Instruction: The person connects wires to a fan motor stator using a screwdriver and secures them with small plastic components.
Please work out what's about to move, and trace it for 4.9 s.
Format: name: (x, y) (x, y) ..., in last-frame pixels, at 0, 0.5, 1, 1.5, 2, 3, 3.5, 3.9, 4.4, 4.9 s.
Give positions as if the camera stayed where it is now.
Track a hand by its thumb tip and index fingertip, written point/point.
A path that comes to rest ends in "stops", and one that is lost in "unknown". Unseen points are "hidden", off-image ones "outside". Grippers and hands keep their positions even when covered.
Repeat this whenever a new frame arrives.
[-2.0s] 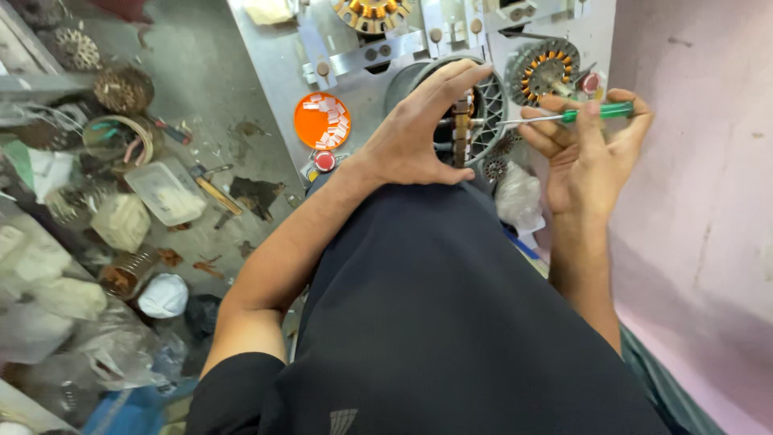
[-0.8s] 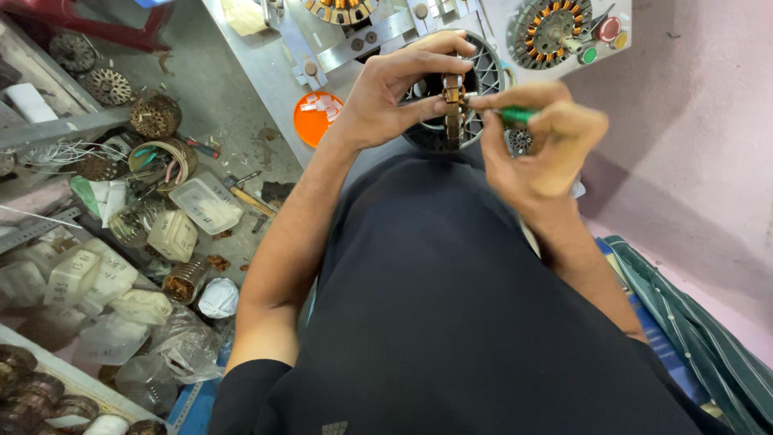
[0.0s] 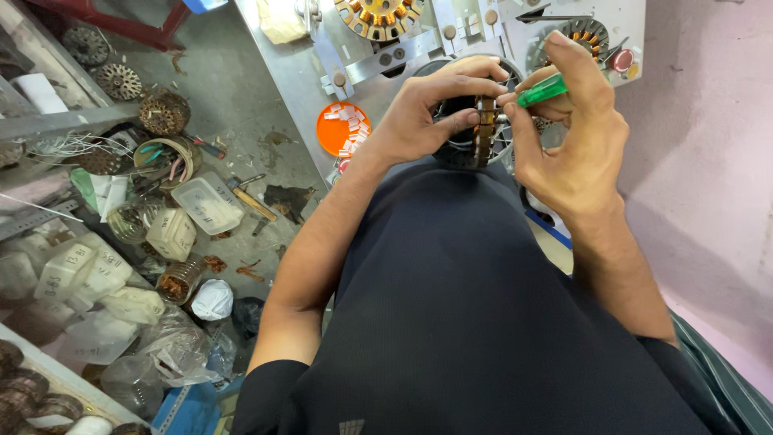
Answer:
green-handled screwdriver: (531, 94) (545, 77) (569, 80) (576, 83) (657, 114) (626, 135) (520, 173) (540, 166) (554, 147) (548, 148)
fan motor stator with shaft: (484, 128) (487, 127) (492, 125) (492, 120) (512, 105) (512, 105) (512, 105) (512, 105) (515, 115) (508, 117)
small white plastic insert: hidden hidden hidden hidden hidden hidden (467, 156) (503, 152) (520, 119) (517, 118)
left hand: (482, 123)/(499, 91) (485, 121)/(501, 92) (482, 119)/(501, 92) (483, 113)/(504, 86) (433, 99)/(432, 80) (351, 125)/(347, 120) (453, 160)/(459, 152) (488, 151)/(490, 139) (503, 124)/(521, 82) (499, 125)/(512, 90)
right hand: (511, 98)/(566, 46) (524, 92)/(581, 2) (544, 94)/(604, 53) (545, 95)/(607, 60) (606, 104)/(710, 95) (589, 121)/(619, 90) (475, 162)/(479, 151) (516, 147)/(523, 141) (526, 128)/(534, 124) (518, 126)/(526, 118)

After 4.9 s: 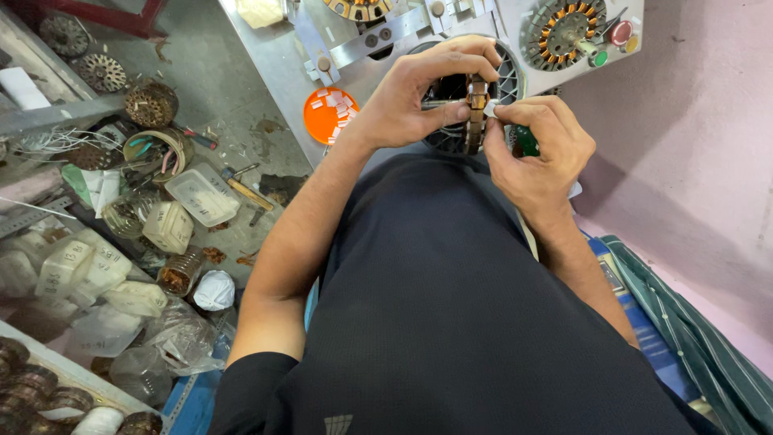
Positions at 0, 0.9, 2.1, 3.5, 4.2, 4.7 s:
green-handled screwdriver: (524, 140) (535, 104) (561, 50) (519, 46) stops
fan motor stator with shaft: (475, 114) (466, 116) (466, 106) (499, 111) (527, 120) (514, 112)
left hand: (473, 117)/(486, 79) (467, 119)/(486, 77) (442, 99)/(461, 47) (439, 142)/(436, 127) (486, 97)/(488, 76) (460, 116)/(462, 95)
right hand: (494, 116)/(501, 110) (495, 116)/(498, 100) (548, 59)/(551, 6) outside outside outside

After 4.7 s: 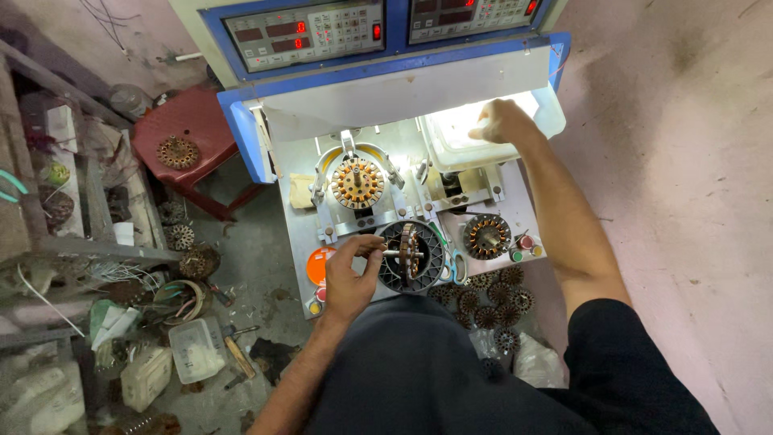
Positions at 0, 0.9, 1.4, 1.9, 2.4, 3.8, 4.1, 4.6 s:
bunch of white plastic inserts: (477, 135) (432, 181) (437, 237) (454, 241) hidden hidden hidden hidden
small white plastic insert: hidden hidden hidden (404, 247) (413, 253) (411, 260) (410, 258) (415, 267)
left hand: (379, 250)/(379, 239) (396, 237)/(394, 218) (402, 252)/(402, 245) (403, 255)/(405, 239) (409, 255)/(406, 248) (402, 269)/(401, 258) (402, 268)/(401, 256) (401, 270)/(405, 263)
right hand: (471, 137)/(481, 121) (440, 182)/(437, 172) (456, 233)/(442, 224) (465, 219)/(458, 231) (456, 225)/(451, 258) (416, 267)/(419, 255) (415, 262)/(417, 254) (420, 272)/(422, 261)

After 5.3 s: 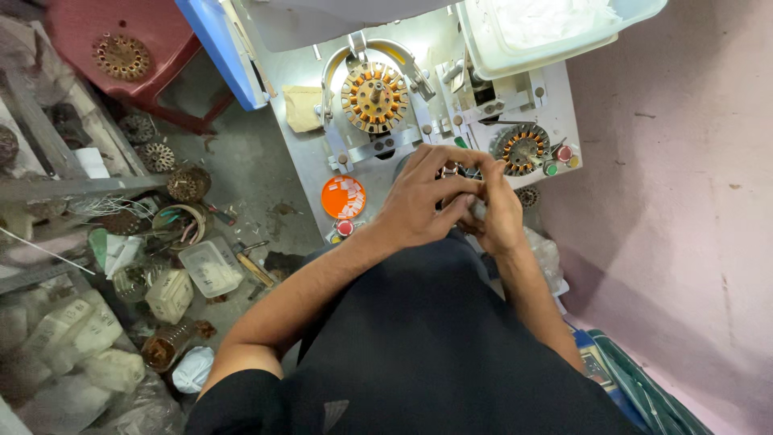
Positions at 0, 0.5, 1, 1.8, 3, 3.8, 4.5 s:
fan motor stator with shaft: (449, 175) (449, 175) (449, 175) (454, 180) (447, 188) (433, 166) (428, 164)
left hand: (466, 198)/(473, 186) (450, 178)/(448, 170) (444, 189)/(445, 185) (462, 222)/(455, 149) (435, 189)/(436, 182) (431, 184)/(431, 176) (431, 183)/(429, 172)
right hand: (504, 157)/(463, 155) (465, 181)/(469, 172) (457, 191)/(460, 179) (462, 178)/(463, 170) (454, 191)/(455, 181) (447, 196)/(453, 178) (443, 192)/(449, 173)

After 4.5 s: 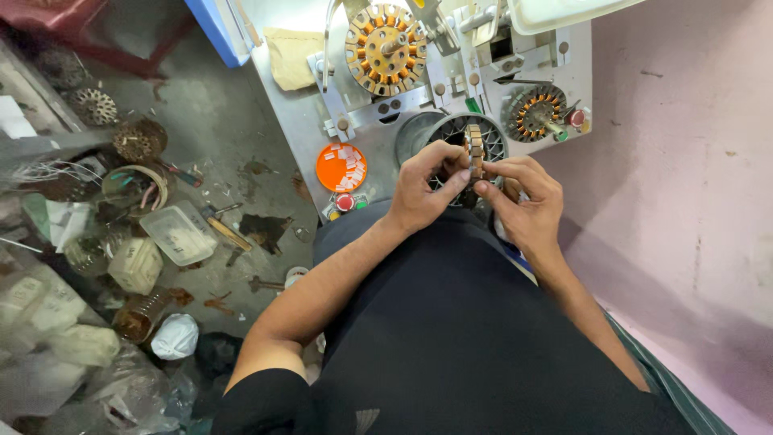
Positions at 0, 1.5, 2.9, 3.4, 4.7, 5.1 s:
fan motor stator with shaft: (473, 160) (483, 172) (535, 161) (535, 161) (504, 172) (505, 175)
small white plastic insert: hidden hidden (539, 187) (530, 185) (513, 159) (510, 162)
left hand: (466, 174)/(464, 162) (466, 165)/(461, 156) (536, 190)/(532, 178) (529, 193)/(527, 179) (516, 212)/(510, 133) (515, 214)/(512, 136)
right hand: (479, 185)/(488, 165) (500, 170)/(506, 165) (544, 190)/(546, 186) (534, 188)/(539, 182) (521, 164)/(526, 154) (517, 166)/(520, 159)

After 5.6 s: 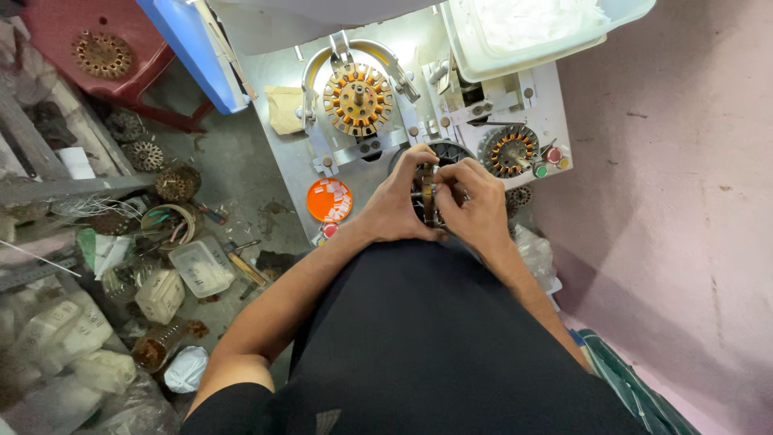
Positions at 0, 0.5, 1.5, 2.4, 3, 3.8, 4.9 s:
fan motor stator with shaft: (428, 193) (436, 194) (443, 165) (443, 165) (454, 167) (450, 165) (460, 167)
small white plastic insert: hidden hidden (453, 202) (498, 217) (475, 160) (459, 161) hidden
left hand: (444, 236)/(435, 157) (448, 230)/(440, 159) (450, 199)/(448, 187) (492, 231)/(493, 220) (472, 217)/(465, 130) (445, 173)/(440, 138) (483, 208)/(486, 199)
right hand: (444, 184)/(441, 176) (448, 191)/(450, 182) (466, 214)/(473, 194) (497, 220)/(500, 215) (479, 163)/(481, 150) (461, 167)/(464, 148) (522, 155)/(466, 144)

